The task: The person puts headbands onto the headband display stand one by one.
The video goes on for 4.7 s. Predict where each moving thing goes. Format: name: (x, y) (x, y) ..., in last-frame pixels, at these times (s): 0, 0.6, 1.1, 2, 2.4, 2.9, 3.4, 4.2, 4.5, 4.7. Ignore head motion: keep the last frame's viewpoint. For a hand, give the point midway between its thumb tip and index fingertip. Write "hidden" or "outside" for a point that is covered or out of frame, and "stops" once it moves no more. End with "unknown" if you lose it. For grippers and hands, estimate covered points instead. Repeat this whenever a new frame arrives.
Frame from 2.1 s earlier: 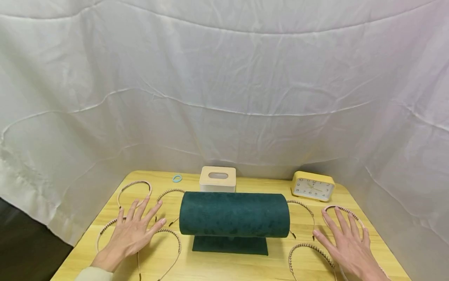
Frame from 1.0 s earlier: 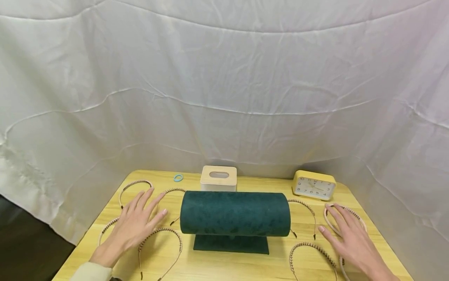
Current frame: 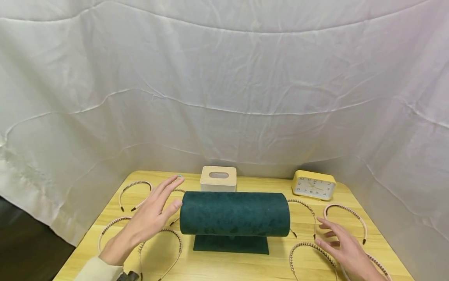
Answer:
thin pink braided headband: (309, 244) (309, 244) (309, 244) (310, 243) (311, 240) (312, 237) (315, 235) (316, 228) stops
left hand: (184, 189) (193, 200) (196, 205) stops
right hand: (316, 228) (316, 239) (317, 244) (319, 246) (321, 244) (323, 242) (328, 241) (334, 239) stops

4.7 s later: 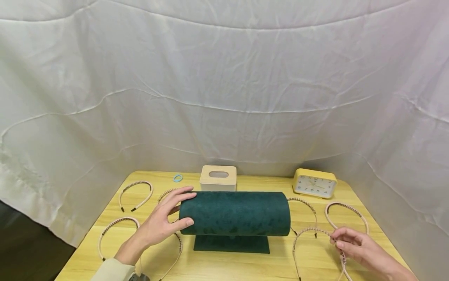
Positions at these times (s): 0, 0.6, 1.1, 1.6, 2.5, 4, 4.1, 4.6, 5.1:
thin pink braided headband: (317, 229) (323, 229) (324, 220) (317, 214) (297, 212) (286, 212) (286, 212) (284, 212) (281, 213)
right hand: (336, 240) (340, 237) (335, 231) (322, 224) (298, 221) (283, 219) (284, 219) (286, 217) (281, 217)

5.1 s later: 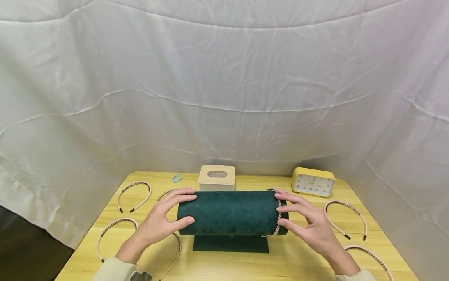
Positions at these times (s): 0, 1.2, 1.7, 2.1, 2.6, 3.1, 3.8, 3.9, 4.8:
thin pink braided headband: (279, 212) (261, 213) (254, 213) (248, 213) (242, 214) (239, 214) stops
right hand: (280, 216) (259, 217) (250, 219) (245, 219) (239, 218) (236, 218) (252, 211) (259, 210) (319, 214)

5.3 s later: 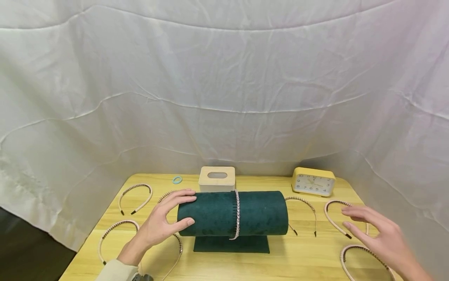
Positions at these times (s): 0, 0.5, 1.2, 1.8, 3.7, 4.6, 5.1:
right hand: (345, 219) (361, 227) (376, 238) (373, 251) (375, 251) (381, 250) (383, 250)

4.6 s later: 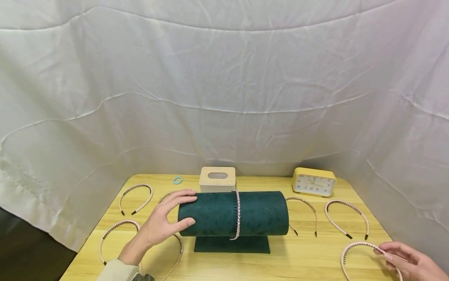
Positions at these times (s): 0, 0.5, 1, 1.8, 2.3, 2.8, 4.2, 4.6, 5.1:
wide pale pink toothed headband: (367, 244) (367, 242) (362, 238) (359, 237) (356, 228) (351, 224) (312, 212) (301, 209) (290, 209)
right hand: (382, 250) (384, 250) (376, 245) (374, 244) (365, 238) (356, 233) (314, 222) (302, 219) (291, 216)

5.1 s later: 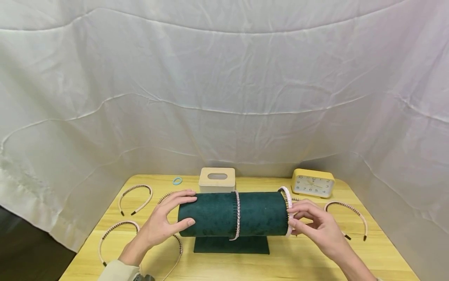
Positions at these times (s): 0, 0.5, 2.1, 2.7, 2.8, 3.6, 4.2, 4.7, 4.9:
wide pale pink toothed headband: (290, 209) (286, 211) (270, 213) (256, 214) (254, 214) (251, 214) (246, 214) stops
right hand: (290, 217) (287, 218) (270, 217) (255, 219) (254, 219) (251, 218) (246, 219) (247, 218) (258, 213)

